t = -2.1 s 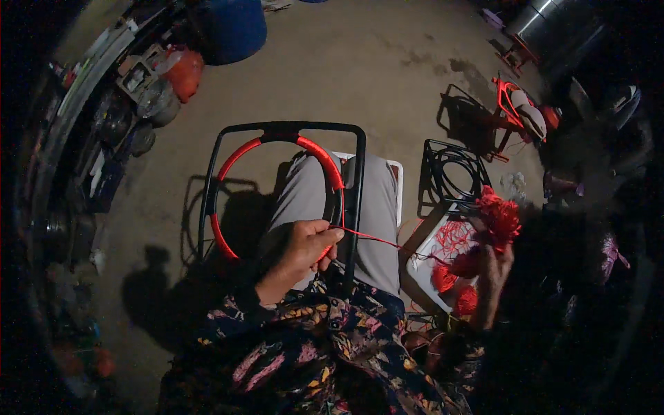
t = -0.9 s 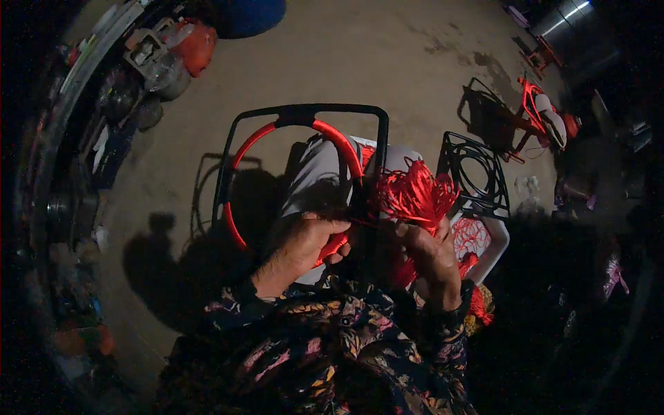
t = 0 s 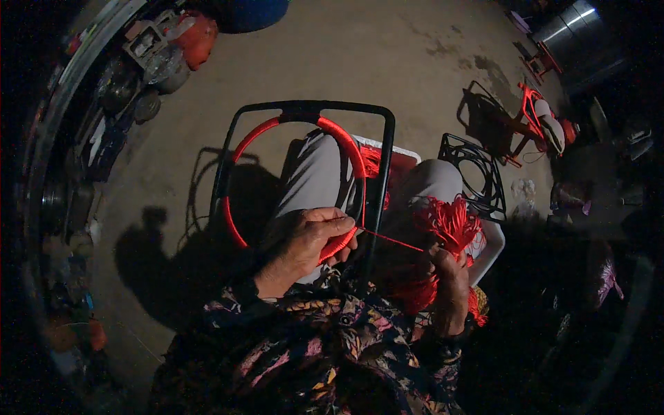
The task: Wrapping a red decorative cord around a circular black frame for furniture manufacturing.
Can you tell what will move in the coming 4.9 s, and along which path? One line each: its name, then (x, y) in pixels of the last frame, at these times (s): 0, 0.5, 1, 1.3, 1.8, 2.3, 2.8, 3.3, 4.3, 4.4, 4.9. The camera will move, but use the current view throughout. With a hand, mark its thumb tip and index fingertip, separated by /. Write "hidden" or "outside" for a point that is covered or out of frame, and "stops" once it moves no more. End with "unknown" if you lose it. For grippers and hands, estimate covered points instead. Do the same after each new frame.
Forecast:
black square frame with red-wrapped ring: (297, 190) (294, 186) (283, 186) (284, 188) (287, 200) (279, 199) (299, 205) (279, 210) (278, 216) stops
bundle of red cord: (443, 241) (451, 235) (430, 224) (419, 220) (383, 187) (382, 177) (386, 169) (378, 176) (379, 169) stops
left hand: (350, 217)/(352, 231) (349, 219)/(354, 235) (335, 203)/(347, 230) (342, 214)/(350, 234) (357, 219)/(357, 233) (361, 209)/(360, 225) (366, 213)/(363, 229) (361, 227)/(357, 241) (361, 227)/(361, 241) (361, 229)/(361, 242) (361, 244)/(364, 245)
right hand: (436, 250)/(434, 249) (441, 247)/(443, 236) (423, 232)/(422, 223) (413, 227)/(412, 214) (368, 201)/(370, 193) (369, 191)/(362, 182) (371, 188)/(366, 182) (363, 192)/(358, 194) (363, 179)/(361, 181) stops

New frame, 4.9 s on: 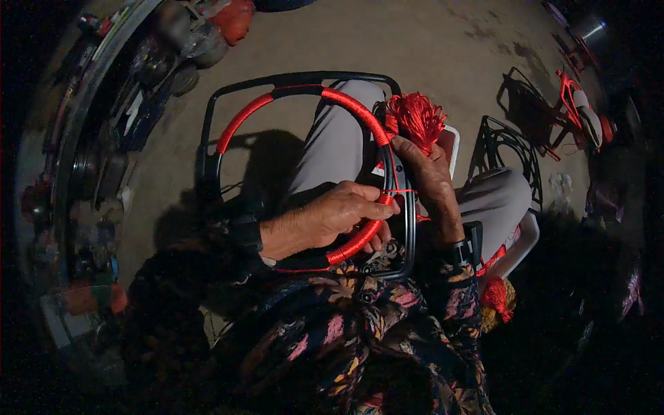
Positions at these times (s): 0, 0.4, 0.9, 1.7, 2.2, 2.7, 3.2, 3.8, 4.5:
bundle of red cord: (416, 133) (429, 150) (426, 156) (428, 155) (426, 160) (421, 161) (426, 159) (432, 164) (464, 193)
left hand: (392, 211)/(395, 214) (389, 206)/(395, 206) (385, 220)/(381, 237) (369, 248)/(354, 259) (363, 258)/(349, 269) (356, 265)/(341, 277) (372, 245)/(361, 263) (367, 240)/(359, 260) (392, 215)/(398, 217)
right hand: (398, 138)/(395, 144) (408, 164)/(409, 167) (407, 176)/(400, 173) (409, 174)/(404, 176) (408, 183)/(407, 179) (406, 184)/(410, 185) (406, 183)/(409, 187) (409, 187)/(420, 189) (450, 205)/(450, 198)

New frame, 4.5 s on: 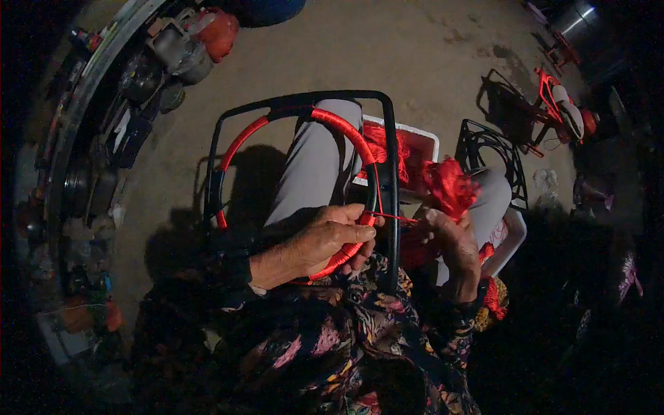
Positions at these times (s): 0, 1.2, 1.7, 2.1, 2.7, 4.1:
bundle of red cord: (445, 200) (391, 124) (391, 125) (403, 124) stops
left hand: (374, 227)/(381, 229) (373, 206)/(375, 230) (367, 217)/(366, 241) (368, 228)/(364, 251) (364, 231)/(356, 255) (353, 259)/(348, 273)
right hand: (432, 213)/(432, 205) (376, 140)/(373, 142) (377, 141)/(380, 150) (382, 142)/(385, 147) stops

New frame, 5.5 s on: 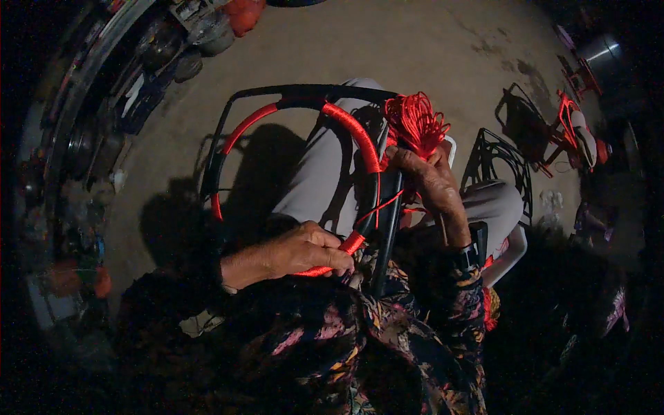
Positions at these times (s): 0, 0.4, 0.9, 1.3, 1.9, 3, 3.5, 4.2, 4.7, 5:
black square frame with red-wrapped ring: (297, 188) (304, 188) (299, 186) (303, 185) (305, 185) (316, 157) (320, 166) (321, 164) (333, 153) (338, 156)
bundle of red cord: (417, 134) (421, 133) (420, 133) (422, 132) (423, 137) (463, 133) (456, 133) (452, 133) (489, 171) (488, 216)
left hand: (352, 262)/(344, 273) (369, 242)/(366, 262) (359, 258)/(344, 274) (374, 235)/(370, 252) (373, 242)/(364, 258) (402, 206)/(386, 240) (399, 220)/(389, 236) (384, 202)/(388, 229) (391, 200)/(391, 210) (398, 191)/(395, 209)
right hand: (394, 150)/(397, 153) (398, 150)/(401, 150) (394, 154)/(399, 156) (401, 151)/(404, 152) (401, 152)/(403, 154) (442, 139)/(433, 135) (435, 137)/(426, 135) (431, 139)/(427, 135) (469, 174)/(474, 173) (477, 219)/(482, 219)

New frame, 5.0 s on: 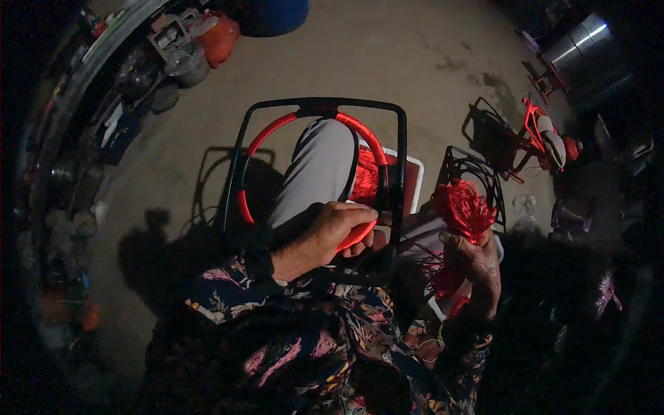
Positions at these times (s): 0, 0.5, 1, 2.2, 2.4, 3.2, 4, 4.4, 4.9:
black square frame with red-wrapped ring: (314, 185) (319, 186) (277, 160) (277, 133) (273, 156) (328, 173) (305, 177) (294, 174) (309, 181)
bundle of red cord: (462, 226) (534, 240) (401, 265) (380, 155) (379, 202) (348, 167) (321, 145) (529, 155) (528, 294)
left hand: (373, 213)/(372, 230) (373, 208)/(372, 224) (355, 191)/(353, 208) (373, 159)/(359, 168) (357, 181)/(344, 188) (385, 241)/(372, 238) (343, 235)/(340, 221) (353, 211)/(346, 214) (365, 216)/(357, 226)
right hand: (451, 230)/(457, 230) (494, 249)/(503, 227) (430, 298)/(428, 269) (376, 203)/(385, 173) (397, 210)/(398, 191) (383, 166)/(378, 159) (347, 155)/(342, 142) (574, 127)/(548, 134) (510, 278)/(506, 281)

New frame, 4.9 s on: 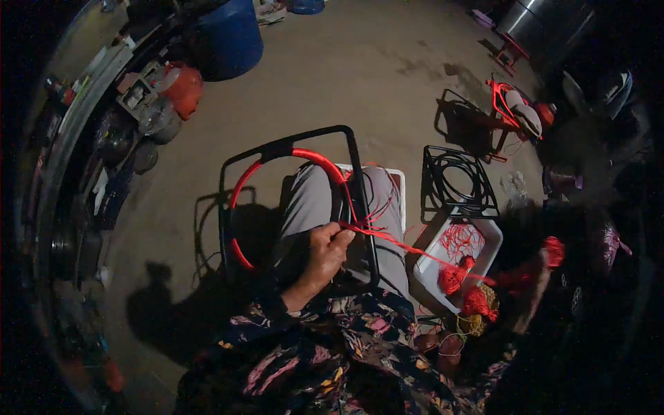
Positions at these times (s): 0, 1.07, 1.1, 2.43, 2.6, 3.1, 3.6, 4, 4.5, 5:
black square frame with red-wrapped ring: (292, 212) (285, 215) (286, 215) (289, 215) (286, 209) (250, 188) (249, 190) (246, 190) (242, 216) (286, 218)
bundle of red cord: (537, 267) (528, 278) (528, 282) (439, 258) (430, 263) (364, 250) (344, 230) (340, 197) (348, 260) (340, 181)
left hand: (351, 233)/(347, 244) (345, 233)/(339, 225) (345, 232)/(338, 224) (345, 230)/(346, 244) (343, 227)/(342, 239) (351, 209)/(338, 221) (333, 205)/(328, 213) (336, 201)/(328, 210) (326, 234)/(323, 239) (364, 258)/(352, 262)
right hand: (515, 256)/(512, 260) (525, 283)/(528, 269) (526, 286)/(529, 274) (431, 267)/(432, 256) (434, 289)/(440, 268) (378, 274)/(385, 258) (350, 262)/(353, 229) (344, 231)/(344, 210) (344, 216)/(341, 222) (354, 173)/(351, 174)

